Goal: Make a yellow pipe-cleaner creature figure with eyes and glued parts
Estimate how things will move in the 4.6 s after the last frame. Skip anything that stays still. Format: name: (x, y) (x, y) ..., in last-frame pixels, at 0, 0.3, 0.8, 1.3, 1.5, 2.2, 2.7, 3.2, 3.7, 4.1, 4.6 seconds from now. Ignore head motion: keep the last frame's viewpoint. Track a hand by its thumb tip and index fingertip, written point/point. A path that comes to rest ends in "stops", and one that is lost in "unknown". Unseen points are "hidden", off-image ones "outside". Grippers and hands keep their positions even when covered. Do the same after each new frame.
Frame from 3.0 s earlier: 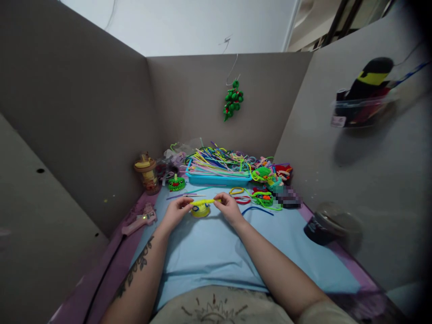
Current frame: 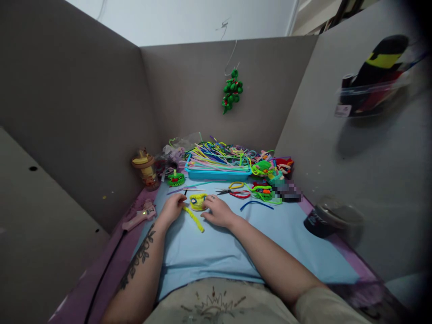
twisted yellow pipe-cleaner strip: (194, 219) (193, 218) (201, 208) (201, 207) (201, 208) (202, 205) (202, 205) (202, 206) (202, 203) (202, 208) (201, 209)
left hand: (183, 203)/(187, 200) (188, 203)/(193, 203) (198, 211)/(200, 208) (198, 209)/(199, 211) (199, 210)/(199, 215) (198, 207)/(198, 205) (198, 206)/(200, 207) (201, 206)/(202, 207) (200, 207)/(199, 206) (200, 209)/(200, 213) (201, 206)/(201, 220)
right hand: (203, 215)/(202, 210) (194, 227)/(198, 221) (203, 210)/(201, 208) (203, 208)/(200, 207) (203, 208)/(199, 208) (204, 206)/(201, 203) (204, 206)/(201, 206) (205, 206)/(199, 204) (206, 205)/(202, 201) (206, 206)/(201, 207) (205, 209)/(201, 208)

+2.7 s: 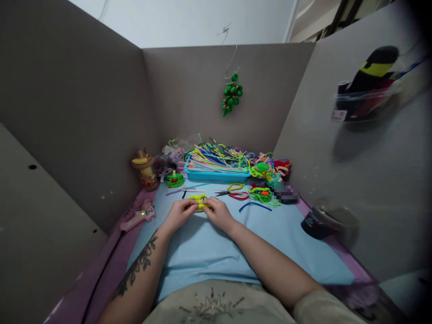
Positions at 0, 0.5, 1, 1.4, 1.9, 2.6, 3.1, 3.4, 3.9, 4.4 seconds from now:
left hand: (198, 207)/(199, 208) (201, 207)/(202, 207) (200, 208)/(199, 207) (200, 209)/(200, 214) (201, 207)/(200, 220) (201, 209)/(200, 214) (201, 208)/(199, 215) (202, 211)/(201, 204) (200, 209)/(202, 208) (194, 209)/(195, 207)

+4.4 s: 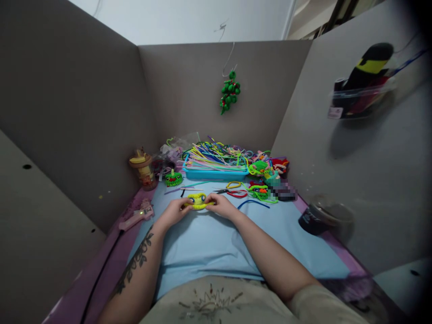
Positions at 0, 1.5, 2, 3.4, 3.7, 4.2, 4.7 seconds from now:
yellow pipe-cleaner head with eyes: (196, 200) (196, 200) (196, 200) (198, 201) (198, 202) (193, 195) (202, 183)
twisted yellow pipe-cleaner strip: (199, 207) (196, 197) (196, 197) (198, 193) (198, 194) (198, 205) (205, 197)
left hand: (192, 208)/(194, 206) (187, 202)/(190, 198) (187, 202)/(190, 199) (190, 201)/(191, 192) (190, 202)/(192, 192) (188, 197)/(187, 190) (198, 189)/(193, 184)
right hand: (207, 207)/(206, 203) (205, 201)/(203, 195) (206, 201)/(205, 197) (208, 196)/(208, 192) (208, 196)/(208, 193) (210, 194)/(208, 191) (203, 201)/(201, 196)

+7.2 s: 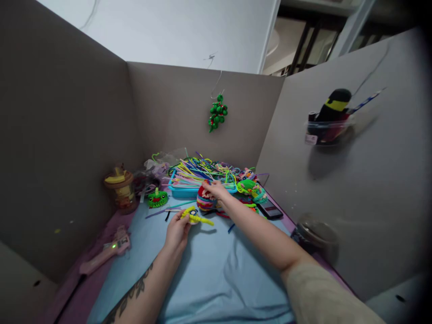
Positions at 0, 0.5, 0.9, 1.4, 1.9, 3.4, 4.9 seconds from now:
yellow pipe-cleaner head with eyes: (191, 215) (188, 212) (180, 210) (177, 211) (177, 212) (179, 212) (200, 212)
twisted yellow pipe-cleaner strip: (203, 221) (200, 213) (193, 213) (186, 213) (187, 213) (192, 212) (204, 221)
red and orange pipe-cleaner lion head: (207, 197) (202, 199) (196, 196) (193, 194) (194, 195) hidden (222, 176)
left hand: (190, 216)/(186, 211) (186, 211)/(183, 207) (179, 211)/(176, 206) (176, 212)/(173, 207) (177, 212)/(173, 208) (178, 212)/(175, 208) (197, 219)/(194, 213)
right hand: (202, 183)/(209, 183) (210, 204)/(210, 193) (192, 205)/(202, 192) (186, 204)/(198, 197) (187, 203)/(203, 189) unknown

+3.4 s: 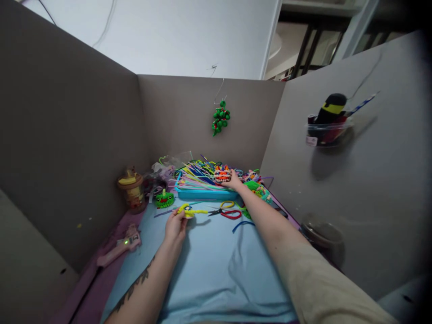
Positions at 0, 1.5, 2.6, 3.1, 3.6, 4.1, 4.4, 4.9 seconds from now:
yellow pipe-cleaner head with eyes: (186, 212) (205, 212) (201, 213) (201, 214) (199, 213) (198, 210) stops
twisted yellow pipe-cleaner strip: (198, 212) (210, 220) stops
left hand: (184, 212)/(181, 208) (203, 218)/(200, 213) (208, 222)/(201, 211) stops

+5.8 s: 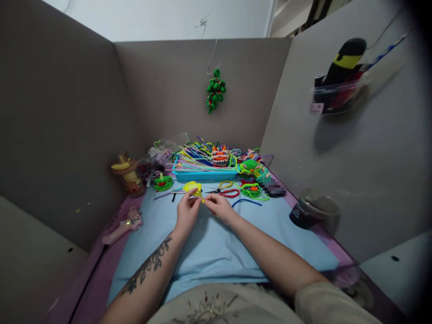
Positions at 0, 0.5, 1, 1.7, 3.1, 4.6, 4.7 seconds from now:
yellow pipe-cleaner head with eyes: (192, 189) (199, 192) (203, 194) (197, 191) stops

